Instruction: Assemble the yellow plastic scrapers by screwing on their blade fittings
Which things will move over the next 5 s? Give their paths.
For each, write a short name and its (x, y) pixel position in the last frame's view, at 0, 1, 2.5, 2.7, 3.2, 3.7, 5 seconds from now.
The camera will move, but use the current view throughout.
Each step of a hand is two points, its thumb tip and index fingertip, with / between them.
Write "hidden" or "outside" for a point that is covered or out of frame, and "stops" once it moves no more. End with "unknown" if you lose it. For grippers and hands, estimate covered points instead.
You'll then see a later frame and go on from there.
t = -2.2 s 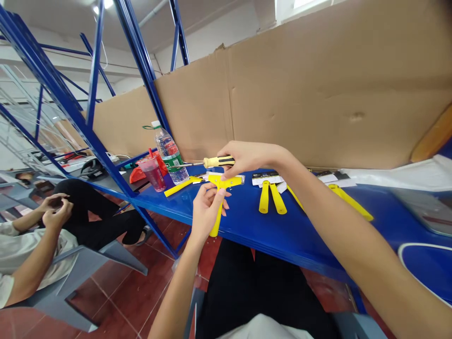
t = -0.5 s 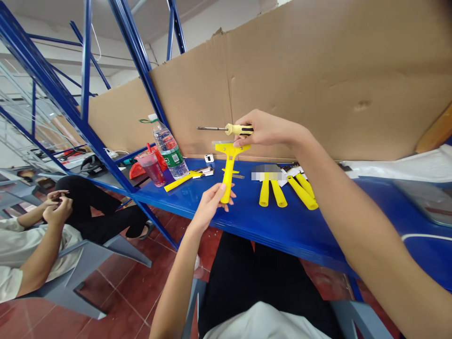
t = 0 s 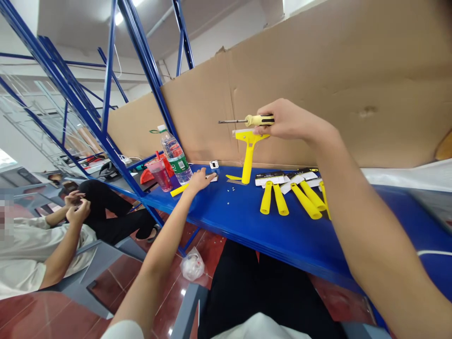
yellow and black screwdriver: (249, 121) hidden (222, 127) (225, 127) (217, 136) (230, 131) (241, 126)
yellow plastic scraper: (249, 153) hidden (219, 167) (221, 167) (221, 169) (228, 164) (245, 161)
black and white cardboard sleeve: (210, 178) (223, 204) (223, 209) (223, 209) (228, 192) (230, 187) (242, 194)
left hand: (215, 174)/(207, 172) (203, 180)/(207, 186) (199, 183)/(209, 195) (199, 187)/(209, 197) (205, 186)/(215, 182) (229, 200)/(219, 179) (246, 199)/(234, 186)

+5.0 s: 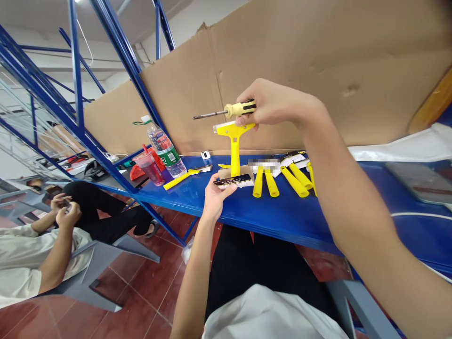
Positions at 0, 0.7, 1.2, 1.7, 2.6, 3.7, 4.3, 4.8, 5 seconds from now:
yellow and black screwdriver: (229, 110) (222, 124) (210, 149) (193, 135) (195, 118) (195, 142) (193, 152) (187, 177) (187, 186)
yellow plastic scraper: (235, 147) (232, 159) (221, 188) (203, 195) (200, 173) (199, 180) (204, 198) (208, 212) (209, 211)
black and white cardboard sleeve: (234, 180) (235, 180) (222, 173) (208, 172) (215, 154) (206, 167) (198, 173) (200, 194) (204, 199)
left hand: (238, 185)/(226, 173) (238, 184)/(227, 175) (219, 174)/(214, 174) (203, 172)/(201, 175) (208, 177)/(201, 162) (197, 173)/(200, 170) (204, 177)/(204, 188) (205, 197)/(208, 213) (203, 200)/(206, 214)
right hand: (234, 129)/(251, 121) (232, 137)/(243, 132) (222, 160)/(229, 153) (199, 163)/(209, 157) (194, 145)/(198, 135) (202, 159)/(215, 148) (200, 168)/(214, 157) (202, 199)/(207, 183) (208, 203)/(209, 176)

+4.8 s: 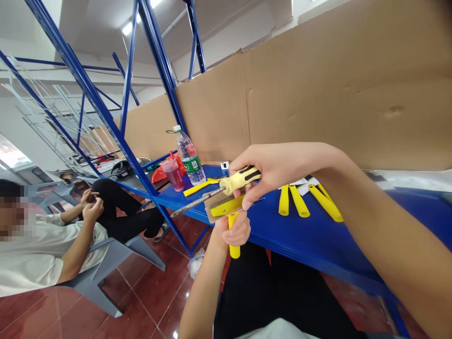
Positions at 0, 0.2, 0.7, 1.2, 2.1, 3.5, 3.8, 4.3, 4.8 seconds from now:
yellow and black screwdriver: (226, 186) (224, 196) (226, 168) (266, 156) (289, 127) (240, 169) (240, 170) (267, 152) (295, 156)
yellow plastic scraper: (232, 224) (232, 223) (241, 219) (277, 188) (295, 205) stops
black and white cardboard sleeve: (222, 204) (226, 210) (234, 186) (274, 173) (278, 184) stops
yellow plastic scraper: (200, 186) (200, 186) (200, 186) (200, 186) (208, 184) (212, 187) (210, 187) (219, 191) (249, 207)
yellow plastic clamp plate: (248, 179) (248, 179) (248, 179) (248, 179) (248, 179) (248, 179) (242, 178) (254, 170) (271, 172)
left hand: (232, 209)/(231, 226) (230, 211)/(228, 226) (245, 193)/(241, 209) (280, 207)/(279, 193) (207, 182)/(208, 181) (212, 181)/(216, 184) (214, 182)/(218, 184) (228, 183)/(230, 185) (259, 193)/(251, 191)
right hand: (242, 211)/(245, 195) (245, 216)/(247, 188) (244, 178)/(250, 171) (279, 168)/(279, 165) (284, 138)/(296, 143) (243, 185)/(248, 177) (245, 182)/(249, 175) (250, 175)/(266, 170) (270, 172)/(287, 171)

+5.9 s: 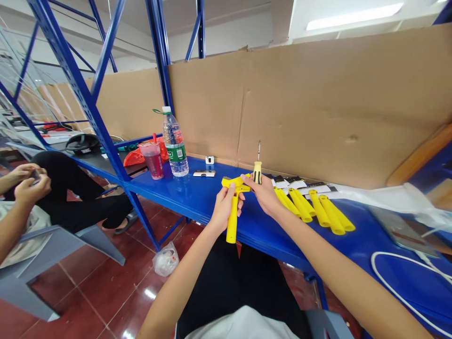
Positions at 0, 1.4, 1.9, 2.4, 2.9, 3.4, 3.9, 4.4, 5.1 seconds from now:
yellow and black screwdriver: (258, 165) (257, 166) (254, 166) (237, 169) (252, 167) (274, 165) (265, 170) stops
yellow plastic scraper: (233, 207) (232, 207) (234, 210) (219, 198) (214, 200) (234, 218) (235, 217) (235, 215) (235, 213)
yellow plastic clamp plate: (239, 181) (234, 184) (239, 187) (218, 177) (216, 176) (249, 199) (249, 200) (246, 197) (245, 195)
thin metal scraper blade: hidden hidden hidden hidden hidden (249, 173) (241, 180) stops
left hand: (237, 180)/(237, 190) (240, 184)/(238, 189) (245, 186)/(242, 191) (221, 179)/(224, 180) (220, 175)/(218, 182) (257, 203)/(251, 210) (255, 203)/(249, 209) (255, 200)/(249, 205) (251, 196)/(249, 202)
right hand: (239, 178)/(251, 181) (237, 183)/(252, 185) (241, 185)/(252, 186) (236, 182)/(241, 180) unknown

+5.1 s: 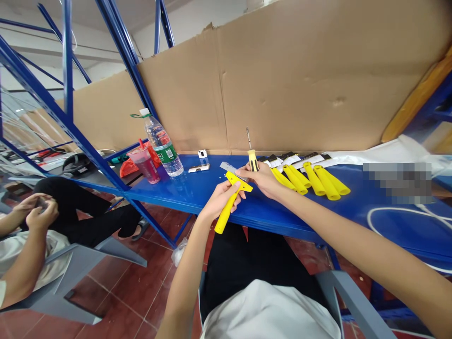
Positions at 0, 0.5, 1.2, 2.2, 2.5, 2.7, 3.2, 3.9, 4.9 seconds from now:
yellow and black screwdriver: (251, 153) (253, 153) (248, 156) (256, 163) (258, 165) (250, 162) (253, 158) (252, 161) (222, 169)
yellow plastic scraper: (230, 201) (230, 201) (228, 199) (229, 195) (230, 194) (223, 194) (223, 193) (228, 204) (208, 204)
yellow plastic clamp plate: (239, 182) (238, 182) (234, 179) (233, 182) (232, 182) (226, 179) (226, 175) (226, 181) (198, 186)
thin metal scraper blade: (231, 169) (231, 170) (232, 172) (233, 178) (234, 180) (226, 175) (226, 171) (226, 176) (198, 181)

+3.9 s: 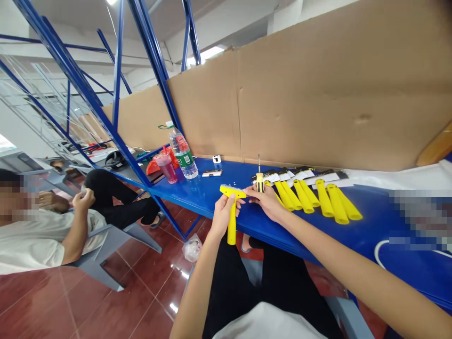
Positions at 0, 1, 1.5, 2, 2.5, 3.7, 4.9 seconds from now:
yellow and black screwdriver: (259, 176) (233, 177) (232, 179) (233, 175) (232, 177) (230, 179) (232, 175)
yellow plastic scraper: (232, 213) (215, 210) (219, 211) stops
yellow plastic clamp plate: (233, 192) (208, 193) (215, 192) stops
thin metal scraper blade: (233, 187) (209, 189) (215, 188) stops
left hand: (237, 193)/(239, 199) (212, 191)/(215, 194) (217, 192)/(221, 196) (218, 191)/(222, 196) stops
right hand: (242, 192)/(255, 193) (235, 185)/(236, 186) (236, 182)/(238, 185) (237, 183)/(238, 184) (236, 185)/(238, 186) stops

